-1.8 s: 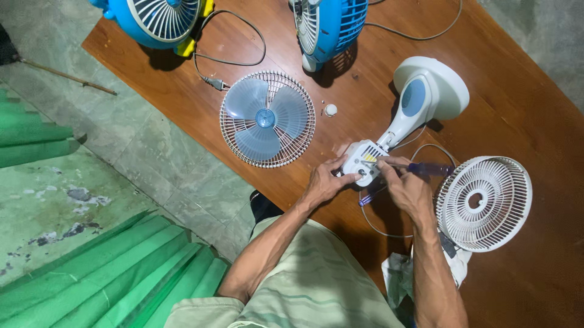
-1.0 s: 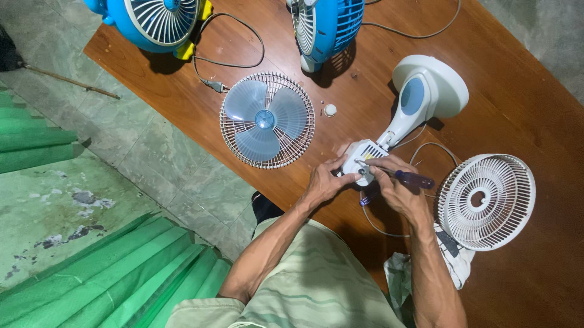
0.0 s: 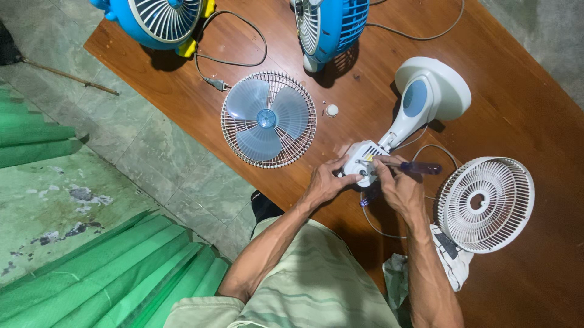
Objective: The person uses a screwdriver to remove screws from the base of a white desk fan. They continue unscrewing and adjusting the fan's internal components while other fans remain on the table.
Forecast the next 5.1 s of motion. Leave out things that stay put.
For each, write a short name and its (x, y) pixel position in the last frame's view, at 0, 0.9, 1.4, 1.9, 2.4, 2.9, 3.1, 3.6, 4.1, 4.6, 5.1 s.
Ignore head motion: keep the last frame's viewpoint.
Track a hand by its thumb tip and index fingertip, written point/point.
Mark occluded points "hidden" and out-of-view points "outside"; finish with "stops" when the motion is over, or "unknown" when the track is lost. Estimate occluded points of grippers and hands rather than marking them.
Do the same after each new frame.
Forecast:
large purple-handled screwdriver: (403, 166) (434, 173) (442, 190) (429, 205) (406, 213) (394, 206) (393, 207) (407, 204) (437, 193) (460, 205) (453, 211)
small metal screw: hidden (361, 171) (369, 181) (365, 196) (353, 194) (348, 189) (348, 189) (355, 179) hidden hidden hidden
left hand: (359, 180)/(348, 157) (358, 178)/(348, 155) (365, 186)/(366, 178) (361, 198)/(357, 194) (340, 197)/(341, 187) (343, 194)/(342, 191) (345, 196)/(343, 193) (345, 181)/(346, 178) (352, 126)/(352, 133) (355, 119)/(355, 125) (356, 128)/(352, 128)
right hand: (376, 162)/(376, 158) (400, 167)/(391, 166) (412, 183)/(403, 181) (403, 199)/(392, 197) (389, 204)/(379, 201) (379, 198)/(370, 196) (378, 196)/(369, 194) (387, 190)/(380, 186) (413, 177)/(405, 172) (437, 184)/(431, 182) (434, 190)/(432, 186)

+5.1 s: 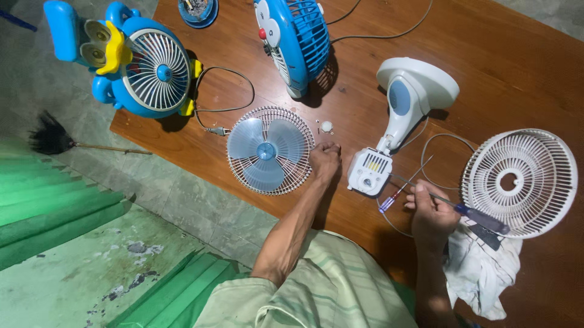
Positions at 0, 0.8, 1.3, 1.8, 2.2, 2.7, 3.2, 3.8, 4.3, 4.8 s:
large purple-handled screwdriver: (447, 202) (410, 209) (401, 206) (397, 205) (408, 201) (401, 207) (394, 209) (405, 201) (399, 199) (392, 198)
left hand: (338, 143)/(337, 144) (368, 197)/(348, 158) stops
right hand: (421, 187)/(420, 182) (390, 195)/(392, 188) (385, 196)/(385, 192) (381, 191)/(380, 184) (383, 186)/(388, 179) (380, 192)/(380, 192) (377, 196)/(376, 193) (387, 190)/(385, 183) (383, 188)/(380, 182) (374, 191)/(375, 193)

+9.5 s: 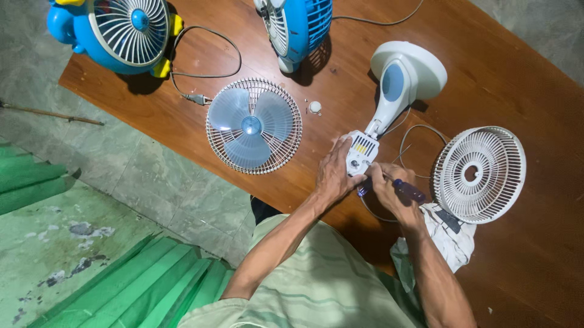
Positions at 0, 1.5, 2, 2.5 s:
large purple-handled screwdriver: (396, 183) (389, 197) (383, 200) (389, 192)

